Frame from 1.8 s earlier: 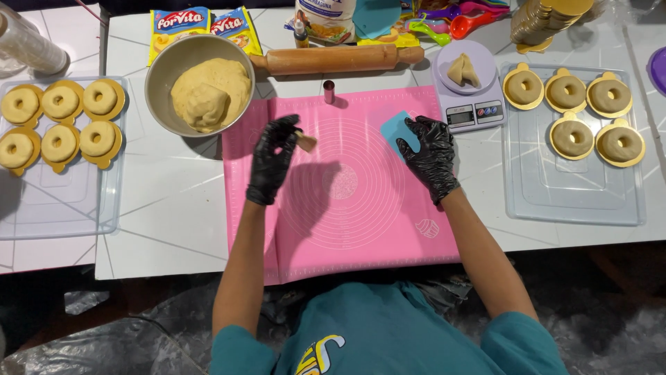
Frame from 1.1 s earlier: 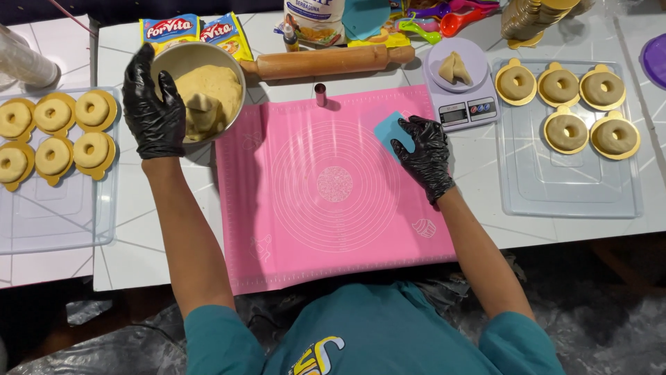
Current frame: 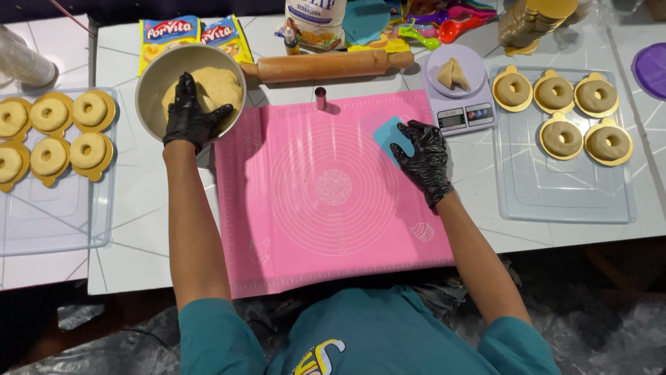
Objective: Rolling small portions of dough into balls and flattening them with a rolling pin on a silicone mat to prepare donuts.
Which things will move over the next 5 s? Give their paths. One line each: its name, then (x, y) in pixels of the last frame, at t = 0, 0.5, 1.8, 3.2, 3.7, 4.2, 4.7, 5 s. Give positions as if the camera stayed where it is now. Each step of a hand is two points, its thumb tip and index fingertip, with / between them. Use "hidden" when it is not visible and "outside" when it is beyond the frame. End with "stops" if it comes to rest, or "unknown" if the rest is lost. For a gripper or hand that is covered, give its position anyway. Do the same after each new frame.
dough portion: (453, 75) (453, 75) (451, 71) (357, 138) (354, 124) (359, 137) (348, 137) (359, 148)
left hand: (232, 108)/(185, 77) (232, 110)/(189, 77) (308, 128)/(311, 117) (314, 123)/(319, 117) stops
right hand: (393, 145)/(400, 124) (392, 145)/(400, 124) (450, 73)/(455, 64) (366, 117)/(362, 127) (364, 100)/(334, 96) (362, 104)/(358, 141) (361, 106)/(342, 111) (365, 107)/(355, 137)

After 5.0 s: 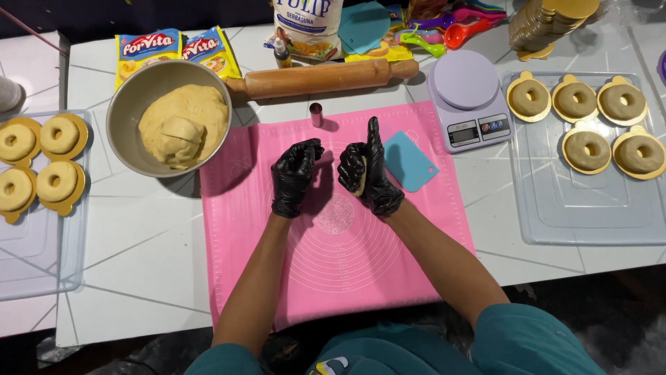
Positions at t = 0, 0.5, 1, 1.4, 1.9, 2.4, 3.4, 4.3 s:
dough portion: (362, 175) (351, 143) (360, 161) (350, 142) (356, 163) (335, 147) (350, 144) (353, 161)
right hand: (368, 129)/(358, 163) (363, 120)/(338, 116) (365, 123)/(355, 163) (355, 121)/(334, 129) (361, 131)/(348, 143) (349, 136)/(335, 140) (361, 126)/(332, 124) (360, 131)/(336, 128)

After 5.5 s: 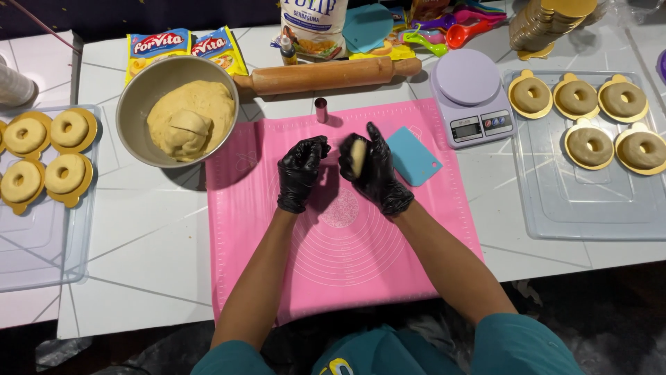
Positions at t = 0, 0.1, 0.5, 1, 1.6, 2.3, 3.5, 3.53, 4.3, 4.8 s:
dough portion: (357, 156) (345, 148) (359, 160) (355, 149) (355, 148) (344, 147) (352, 155) (355, 159) (355, 155) (357, 150)
right hand: (368, 120)/(348, 151) (346, 117)/(329, 122) (367, 126)/(345, 151) (359, 119)/(345, 121) (362, 126)/(335, 123) (350, 130)/(336, 134) (361, 118)/(331, 126) (359, 122)/(331, 134) (360, 135)/(339, 145) (346, 135)/(333, 151)

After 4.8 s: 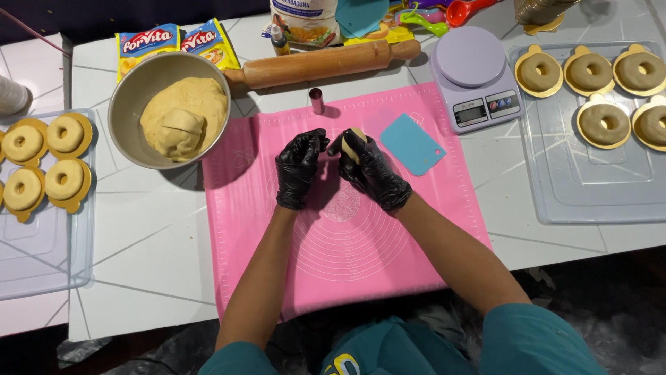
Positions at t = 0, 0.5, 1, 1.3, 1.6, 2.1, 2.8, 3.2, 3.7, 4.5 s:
dough portion: (353, 144) (351, 146) (350, 148) (355, 145) (351, 145) (349, 151) (338, 151) (342, 150) (344, 142) (342, 136)
right hand: (340, 129)/(328, 145) (319, 158)/(331, 163) (303, 158)/(324, 134) (305, 158)/(328, 125) (307, 159)/(325, 126) (319, 165)/(331, 161) (317, 168)/(321, 147) (308, 169)/(321, 137) (333, 145)/(326, 119) (355, 120)/(336, 124)

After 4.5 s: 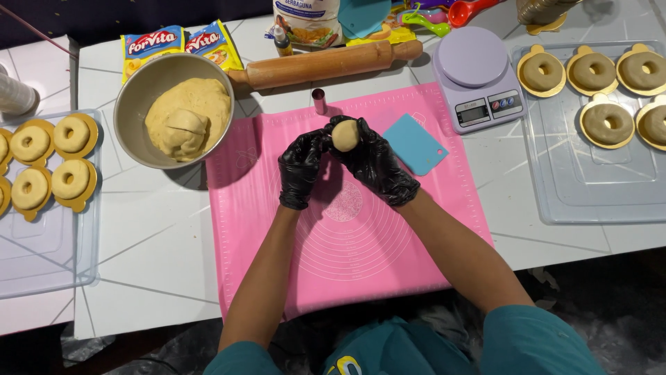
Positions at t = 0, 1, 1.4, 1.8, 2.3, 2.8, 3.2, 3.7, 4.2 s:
dough portion: (346, 135) (343, 137) (360, 149) (345, 136) (370, 157) (356, 143) (353, 147) (361, 148) (358, 135)
right hand: (359, 119)/(340, 123) (350, 117)/(337, 118) (367, 119)/(357, 129) (352, 120)/(338, 120) (384, 115)/(370, 161) (366, 113)/(350, 113) (365, 110)/(337, 124) (367, 115)/(358, 134) (366, 116)/(350, 121)

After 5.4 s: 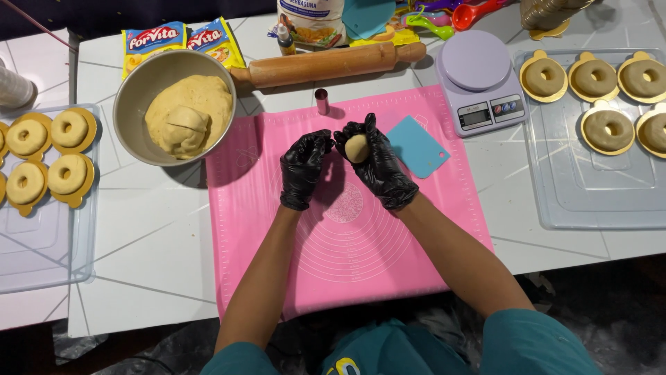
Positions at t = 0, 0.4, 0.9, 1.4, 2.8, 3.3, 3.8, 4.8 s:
right hand: (361, 119)/(353, 125) (363, 126)/(350, 131) (366, 131)/(360, 140) (354, 126)/(336, 125) (377, 122)/(343, 131) (370, 122)/(355, 122) (370, 117)/(348, 117) (371, 119)/(360, 117)

